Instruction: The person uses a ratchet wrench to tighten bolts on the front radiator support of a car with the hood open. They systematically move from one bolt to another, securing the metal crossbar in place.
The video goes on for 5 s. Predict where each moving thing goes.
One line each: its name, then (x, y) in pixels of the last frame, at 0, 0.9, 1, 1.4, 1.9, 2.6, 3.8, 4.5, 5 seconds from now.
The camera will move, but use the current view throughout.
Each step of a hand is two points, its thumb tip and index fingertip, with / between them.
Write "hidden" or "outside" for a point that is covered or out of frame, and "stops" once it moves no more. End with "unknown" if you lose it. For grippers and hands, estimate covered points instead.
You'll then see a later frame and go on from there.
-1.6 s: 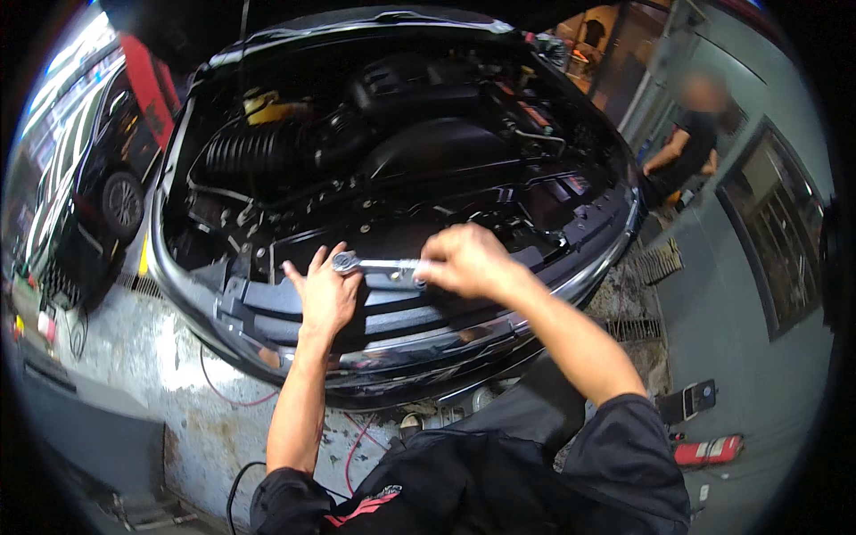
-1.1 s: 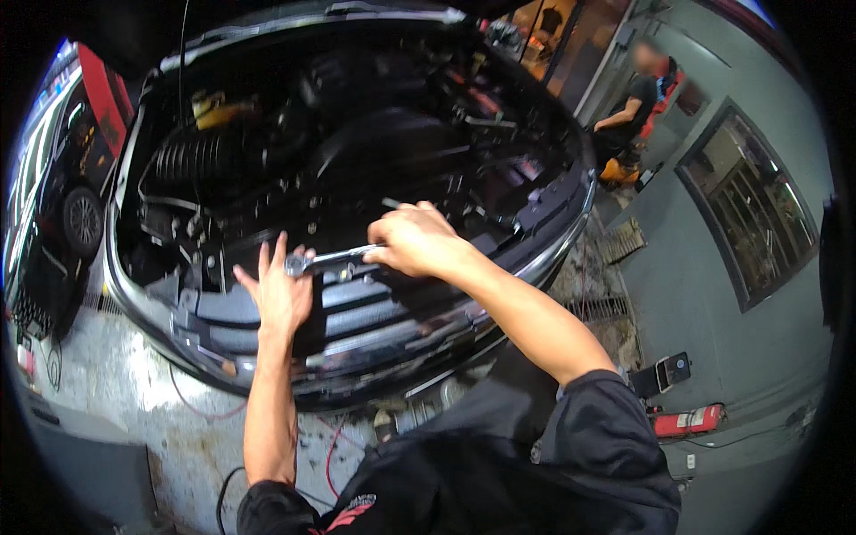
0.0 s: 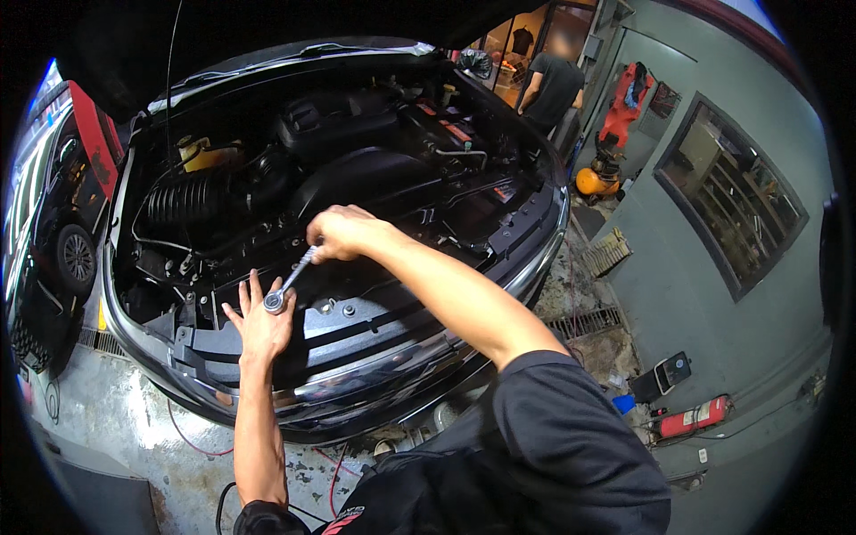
silver ratchet wrench: (294, 276) (284, 268) (285, 273) (296, 341) (303, 271) (328, 327) (338, 313) (328, 288) (314, 269)
left hand: (287, 300)/(271, 286) (299, 299)/(285, 286) (296, 301)/(282, 284) (302, 304)/(280, 286) (316, 301)/(304, 290) (316, 303)/(304, 293) (318, 302)/(307, 292) (310, 309)/(304, 291) (310, 300)/(302, 293)
right hand: (317, 269)/(315, 249) (303, 253)/(297, 240) (307, 256)/(301, 243) (309, 377)/(331, 372) (309, 252)/(299, 247) (355, 362)/(331, 314) (365, 341)/(386, 334) (362, 294)/(366, 283) (331, 255)/(326, 248)

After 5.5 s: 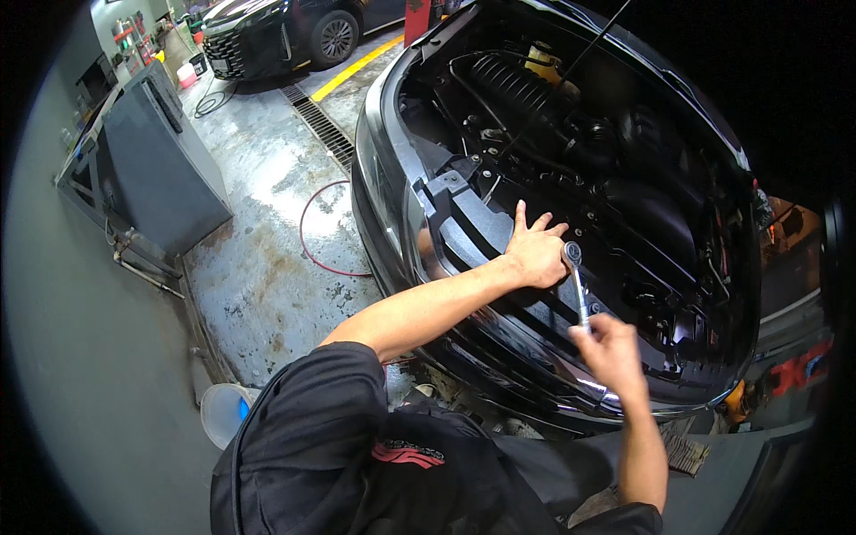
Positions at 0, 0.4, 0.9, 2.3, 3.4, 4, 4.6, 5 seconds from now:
silver ratchet wrench: (579, 290) (598, 259) (576, 288) (575, 260) (584, 255) (562, 305) (550, 226) (576, 289)
left hand: (574, 266)/(562, 256) (578, 270)/(566, 258) (575, 267)/(564, 250) (553, 254)/(550, 240) (564, 272)/(563, 257) (579, 271)/(568, 251) (573, 274)/(567, 260) (563, 275)/(561, 257)
right hand: (578, 328)/(583, 325) (621, 263)/(619, 256) (576, 321)/(585, 335) (602, 293)/(603, 291) (609, 267)/(610, 264) (549, 326)/(548, 352) (549, 196)/(534, 185) (576, 323)/(584, 336)

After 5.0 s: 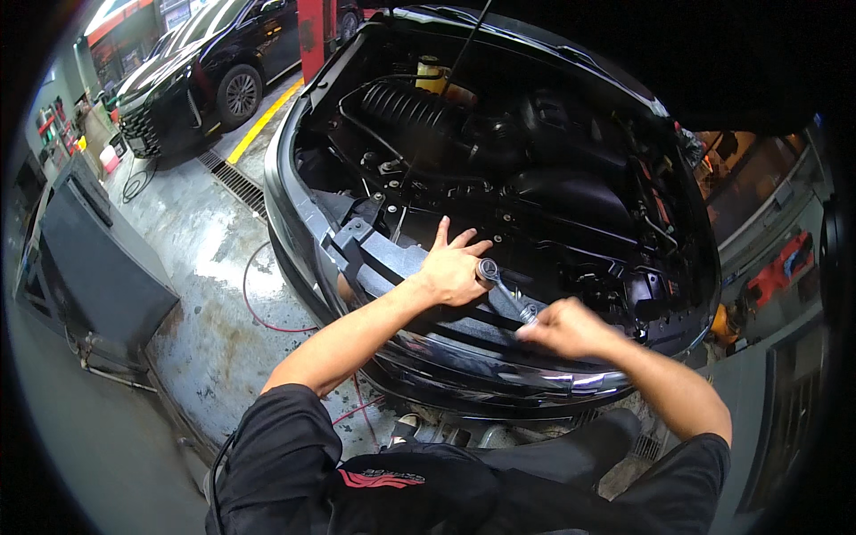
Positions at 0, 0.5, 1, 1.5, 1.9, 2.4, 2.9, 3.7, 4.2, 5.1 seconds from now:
silver ratchet wrench: (508, 296) (517, 291) (449, 258) (505, 297) (506, 301) (453, 252) (484, 238) (491, 236) (510, 244) (582, 280)
left hand: (493, 285)/(487, 267) (500, 284)/(493, 272) (495, 292)/(496, 280) (491, 289)/(487, 269) (493, 289)/(491, 273) (493, 292)/(500, 274) (486, 282)/(491, 266) (386, 334)/(386, 283) (365, 353)/(370, 311) (524, 321)/(522, 302)
right hand: (516, 328)/(530, 337) (539, 323)/(553, 322) (436, 237)/(411, 228) (507, 329)/(524, 343) (515, 337)/(531, 342) (440, 226)/(416, 219) (495, 232)/(489, 216) (496, 288)/(486, 271) (477, 277)/(493, 271) (558, 316)/(565, 294)

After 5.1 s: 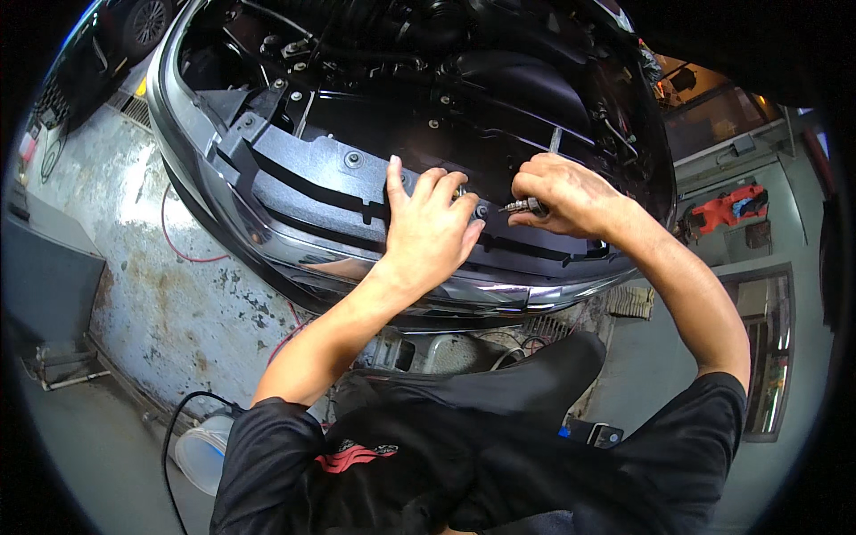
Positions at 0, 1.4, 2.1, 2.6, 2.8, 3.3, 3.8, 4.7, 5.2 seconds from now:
silver ratchet wrench: (548, 181) (548, 228) (531, 170) (523, 159) (547, 236) (546, 243) (548, 243) (521, 157) (549, 239)
left hand: (472, 226)/(470, 203) (482, 224)/(482, 206) (487, 222)/(484, 209) (490, 222)/(485, 210) (488, 223)/(484, 210) (489, 223)/(486, 208) (489, 220)/(487, 208) (490, 220)/(488, 209) (503, 222)/(504, 202)
right hand: (517, 223)/(526, 195) (497, 221)/(510, 224) (514, 208)/(517, 205) (513, 207)/(517, 199) (500, 227)/(522, 225) (514, 235)/(525, 237) (513, 230)/(526, 232) (524, 202)/(521, 193) (526, 237)/(530, 234)

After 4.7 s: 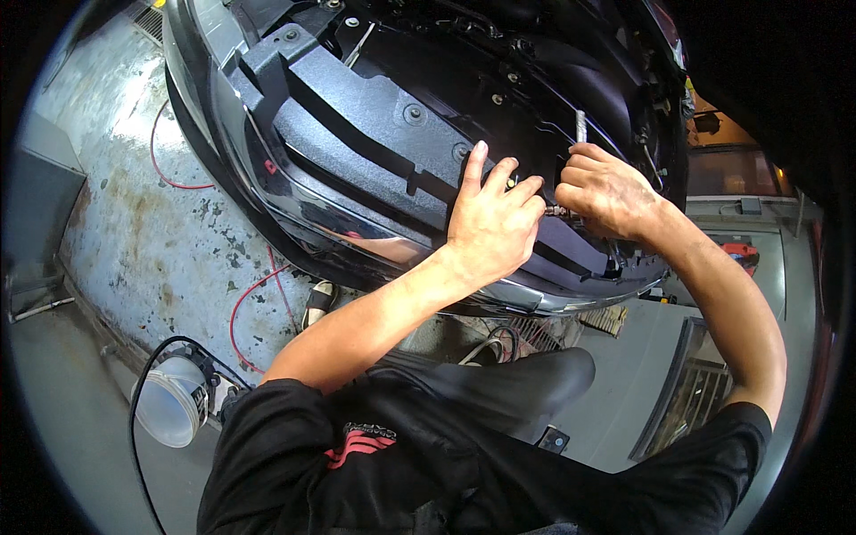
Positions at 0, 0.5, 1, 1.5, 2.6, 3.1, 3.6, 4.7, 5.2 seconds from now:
silver ratchet wrench: (580, 163) (585, 255) (585, 263) (571, 209) (586, 260) (587, 266) (585, 257) (585, 256) (585, 250)
left hand: (531, 219)/(532, 207) (541, 223)/(550, 204) (535, 224)/(541, 203) (535, 223)/(536, 204) (462, 383)/(463, 370) (398, 354)/(390, 348) (512, 241)/(519, 192) (476, 213)/(496, 153) unknown
right hand: (570, 210)/(571, 201) (564, 246)/(567, 244) (553, 244)/(564, 248) (563, 235)/(577, 227) (558, 243)/(577, 249) (559, 238)/(575, 246) (560, 244)/(576, 245) (567, 252)/(578, 250) (568, 245)/(576, 240)

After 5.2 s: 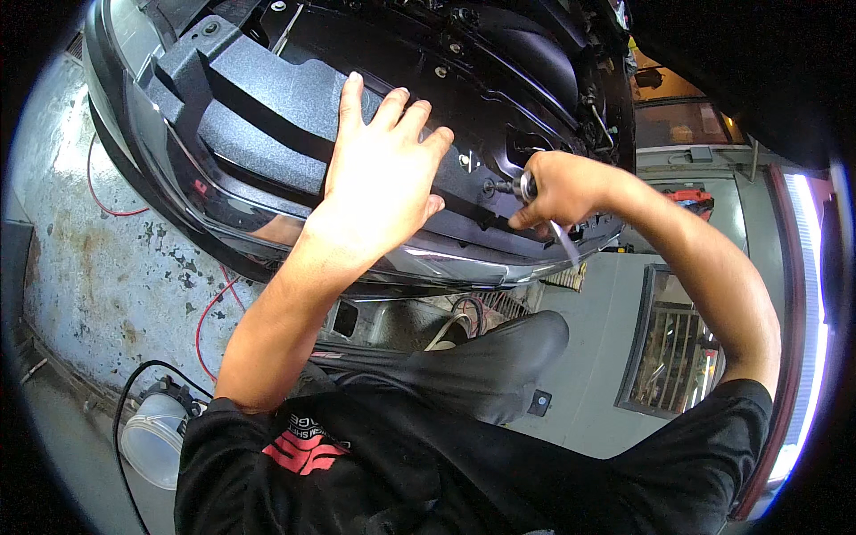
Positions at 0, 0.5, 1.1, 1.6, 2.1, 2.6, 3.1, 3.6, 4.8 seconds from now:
silver ratchet wrench: (548, 218) (525, 194) (543, 141) (538, 140) (541, 141) (520, 185) (540, 132) (574, 142) (614, 227)
right hand: (530, 215)/(537, 208) (532, 195)/(537, 187) (538, 172)/(530, 159) (530, 163)/(526, 155) (518, 209)/(518, 182) (497, 193)/(513, 186) (499, 199)/(517, 185) (521, 183)/(538, 163) (594, 236)/(601, 228)

